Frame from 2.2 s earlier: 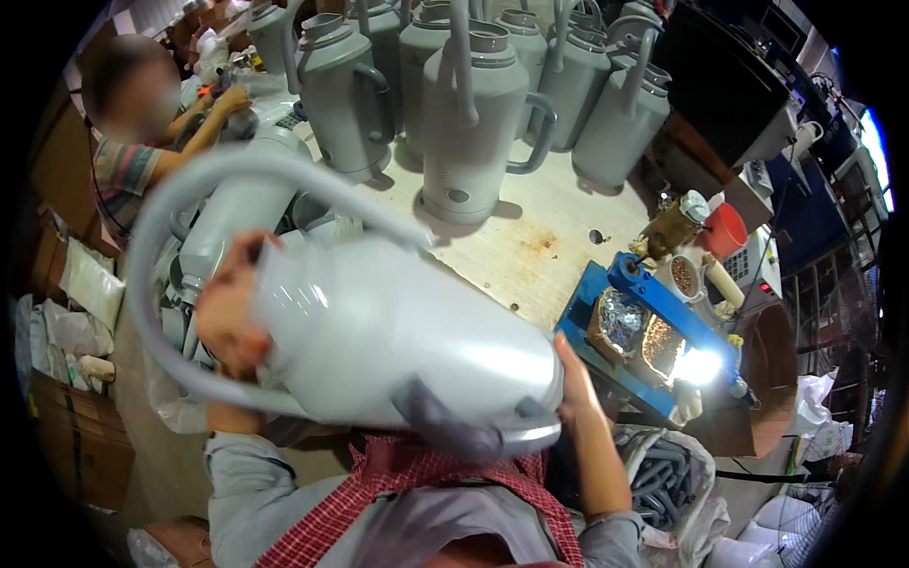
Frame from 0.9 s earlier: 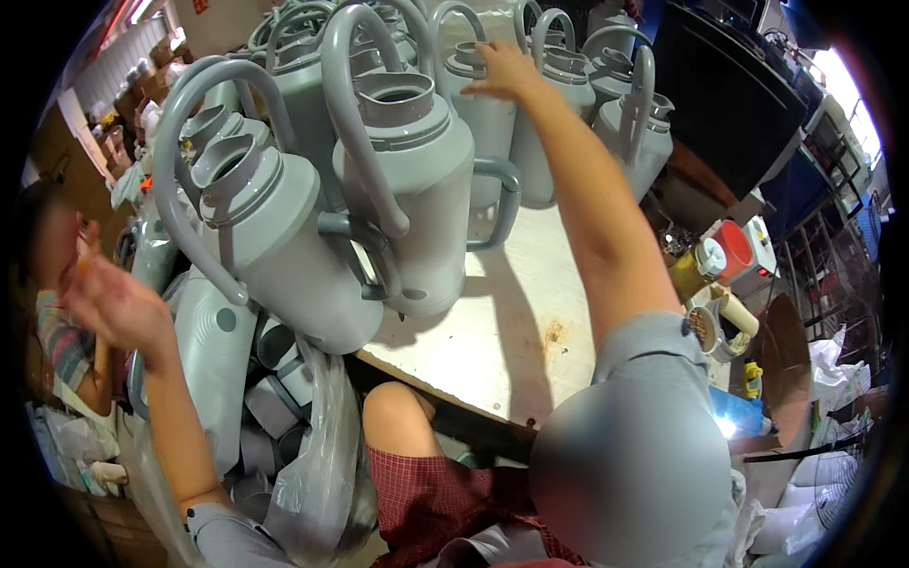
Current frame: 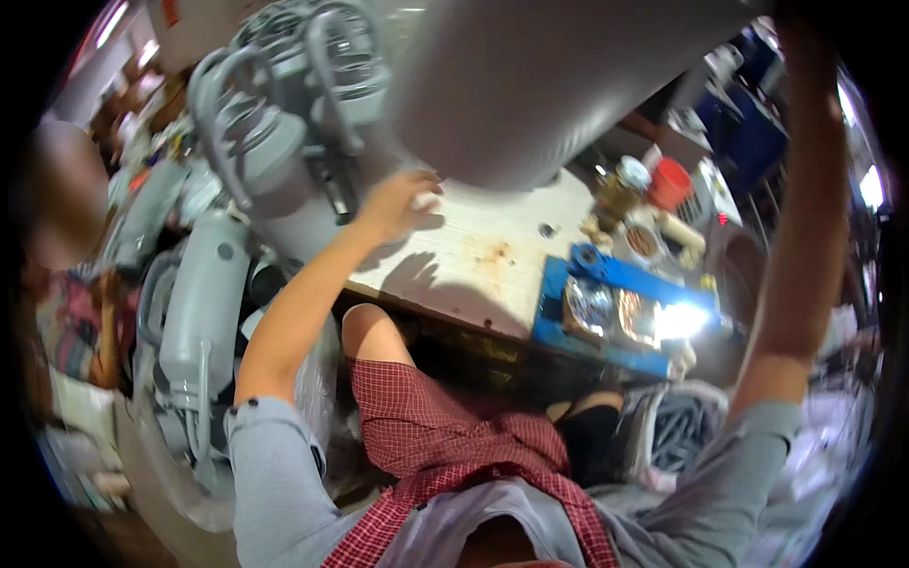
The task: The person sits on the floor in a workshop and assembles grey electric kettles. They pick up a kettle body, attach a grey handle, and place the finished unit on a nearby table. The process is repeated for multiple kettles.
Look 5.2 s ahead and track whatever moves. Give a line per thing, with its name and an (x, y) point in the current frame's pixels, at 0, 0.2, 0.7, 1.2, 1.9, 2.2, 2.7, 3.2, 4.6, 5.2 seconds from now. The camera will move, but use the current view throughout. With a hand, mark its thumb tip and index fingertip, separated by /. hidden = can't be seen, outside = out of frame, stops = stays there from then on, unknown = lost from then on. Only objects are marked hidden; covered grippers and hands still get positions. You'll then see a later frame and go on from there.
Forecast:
grey kettle body: (439, 221) (445, 293) (455, 378) (427, 356) (381, 328) (406, 314) (434, 314) (441, 306) (619, 272) (572, 276)
left hand: (434, 209)/(432, 192) (448, 189)/(457, 171) (429, 225)/(467, 215) (347, 214)/(375, 193) (231, 327)/(249, 307) (262, 311)/(289, 300) (282, 304)/(311, 295) (286, 307)/(316, 297) (509, 245)/(500, 231) (458, 238)/(458, 231)

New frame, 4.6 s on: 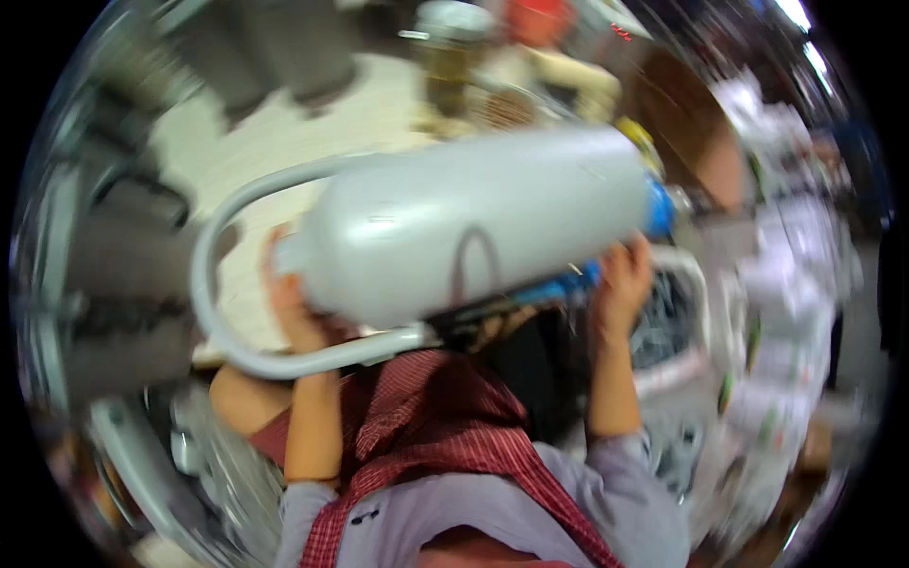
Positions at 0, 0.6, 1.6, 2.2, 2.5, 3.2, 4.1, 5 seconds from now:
grey kettle body: (462, 224) (420, 204) (420, 237) (411, 241) (404, 246) (398, 245) (274, 329) (321, 369)
dark grey side handle: hidden hidden (497, 187) (414, 194) (407, 200) (405, 203) (122, 294) (202, 317)
left hand: (283, 275)/(281, 237) (241, 282)/(245, 261) (348, 299)/(341, 263) (347, 297)/(342, 249) (352, 300)/(339, 255) (359, 304)/(341, 262) (162, 444)/(169, 415) (193, 462)/(200, 427)
right hand: (607, 247)/(616, 227) (642, 320)/(657, 316) (499, 132)/(479, 90) (418, 228)/(386, 172) (420, 227)/(383, 171) (407, 232)/(385, 183) (544, 270)/(541, 256) (400, 223)/(400, 209)

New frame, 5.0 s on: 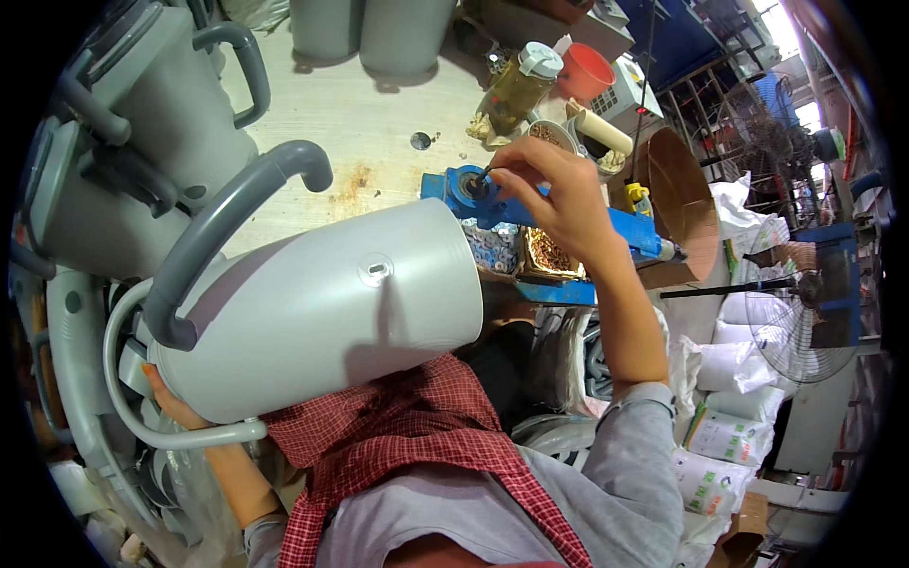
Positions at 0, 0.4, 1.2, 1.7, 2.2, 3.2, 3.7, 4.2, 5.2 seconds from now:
grey kettle body: (320, 312) (311, 314) (304, 303) (317, 293) (388, 219) (389, 218) (391, 223) (387, 229) (234, 218)
dark grey side handle: (220, 216) (216, 218) (199, 211) (208, 200) (293, 126) (375, 120) (369, 128) (409, 128) (143, 107)
left hand: (146, 366)/(166, 331) (146, 369)/(165, 334) (142, 368)/(164, 332) (145, 353)/(168, 317) (159, 281)/(190, 254) (182, 247)/(217, 241) (182, 245)/(221, 240) (183, 250)/(209, 244) (179, 292)/(202, 272)
right hand: (503, 176)/(505, 166) (492, 180)/(496, 159) (514, 262)/(510, 254) (512, 181)/(505, 159) (547, 232)/(550, 225) (477, 127)/(467, 83) (480, 151)/(473, 107) (483, 162)/(482, 115) (600, 465)/(619, 457)

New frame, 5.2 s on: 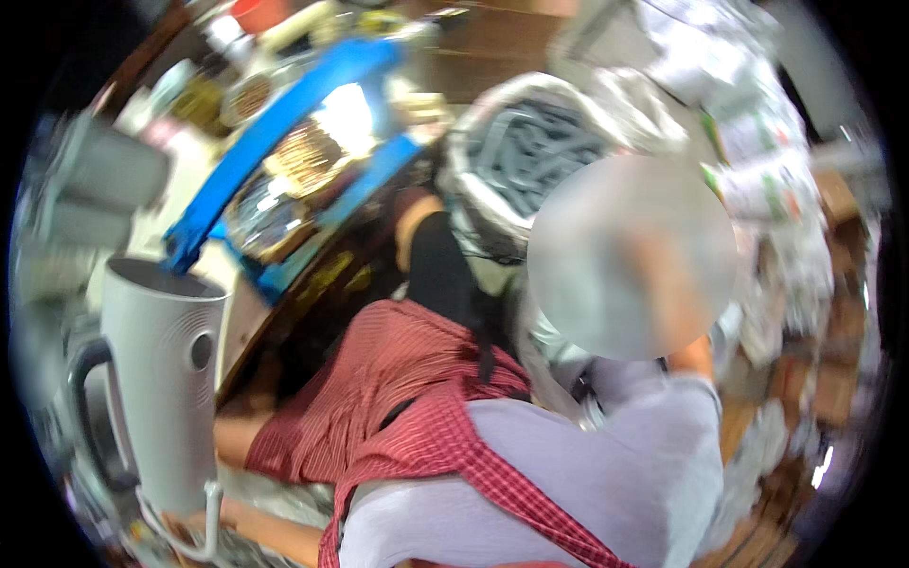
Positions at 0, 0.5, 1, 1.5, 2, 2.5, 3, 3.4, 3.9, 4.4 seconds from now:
grey kettle body: (90, 390) (90, 390) (90, 390) (90, 390) (90, 390) (74, 432) hidden hidden hidden hidden
grey kettle body: (163, 390) (220, 409) (195, 489) (187, 487) (178, 506) (120, 503) (113, 498) (118, 478) (114, 423) (78, 397)
grey kettle body: (68, 251) (68, 251) (68, 251) (68, 251) (68, 251) (68, 251) (76, 266) (81, 304) (82, 383) (230, 449)
dark grey side handle: (81, 412) (170, 415) (167, 485) (154, 517) (173, 472) (108, 436) (101, 424) (91, 392) (94, 343) (70, 333)
round grey kettle base: hidden (289, 233) (238, 250) (179, 297) (189, 320) (213, 425) (205, 412) (197, 399) (193, 387) (165, 366)
left hand: (180, 457)/(183, 433) (221, 508)/(217, 480) outside/(237, 563) outside outside unknown
right hand: (626, 266)/(641, 241) (269, 390)/(198, 319) (210, 414)/(173, 361) (94, 352)/(98, 344) (132, 356)/(148, 348) (111, 362)/(98, 343) (44, 270)/(30, 244) unknown

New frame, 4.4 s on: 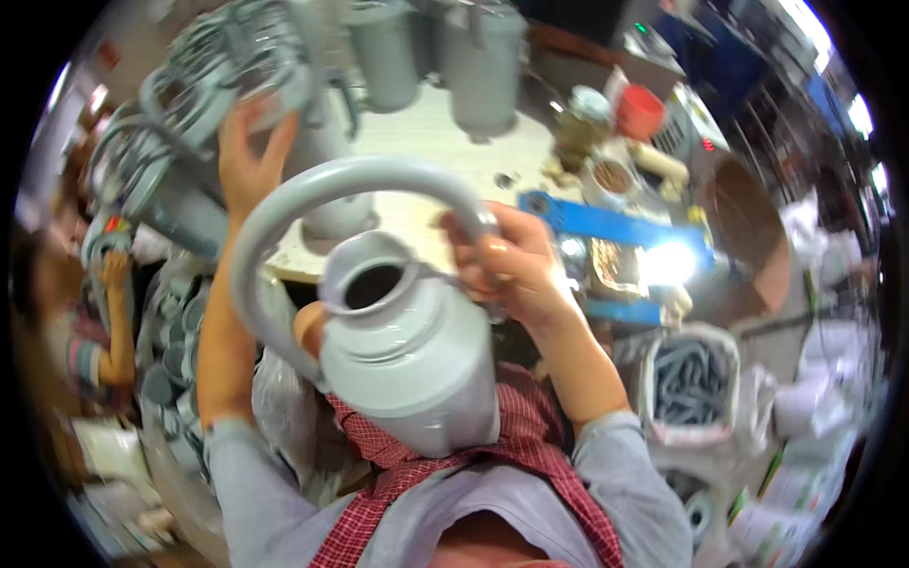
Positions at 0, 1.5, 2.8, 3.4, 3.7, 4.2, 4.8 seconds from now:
grey kettle body: (412, 355) (374, 343) (334, 278) (392, 279) (490, 234) (563, 231) (562, 230)
left hand: (300, 127)/(291, 110) (214, 308)/(236, 281) (229, 328)/(235, 309) (238, 307)/(252, 288) (329, 228)/(346, 207) (447, 193)/(450, 182) (414, 200)/(421, 189)
right hand: (468, 243)/(433, 221) (542, 194)/(547, 190) (576, 270)/(572, 259) (550, 200)/(550, 181) (633, 247)/(637, 234) (683, 258)/(683, 250) (664, 272)/(675, 263)

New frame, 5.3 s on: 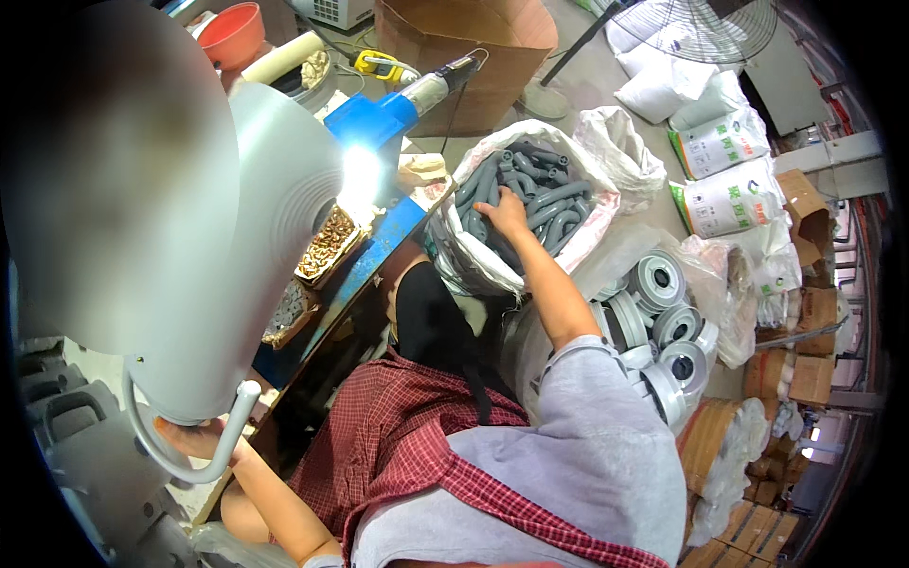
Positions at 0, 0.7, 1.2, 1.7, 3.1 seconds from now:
grey kettle body: (241, 248) (258, 258) (188, 334) (184, 340) (205, 377)
dark grey side handle: hidden (350, 152) (135, 336) (141, 334) (102, 361)
left hand: (159, 420)/(165, 404) (212, 396)/(198, 371) (218, 394)/(184, 368) (220, 396)/(188, 372) (188, 521)/(179, 498)
right hand: (481, 207)/(504, 187) (348, 193)/(310, 130) (156, 359)/(128, 331) (161, 355)/(135, 326) (285, 295)/(270, 280)

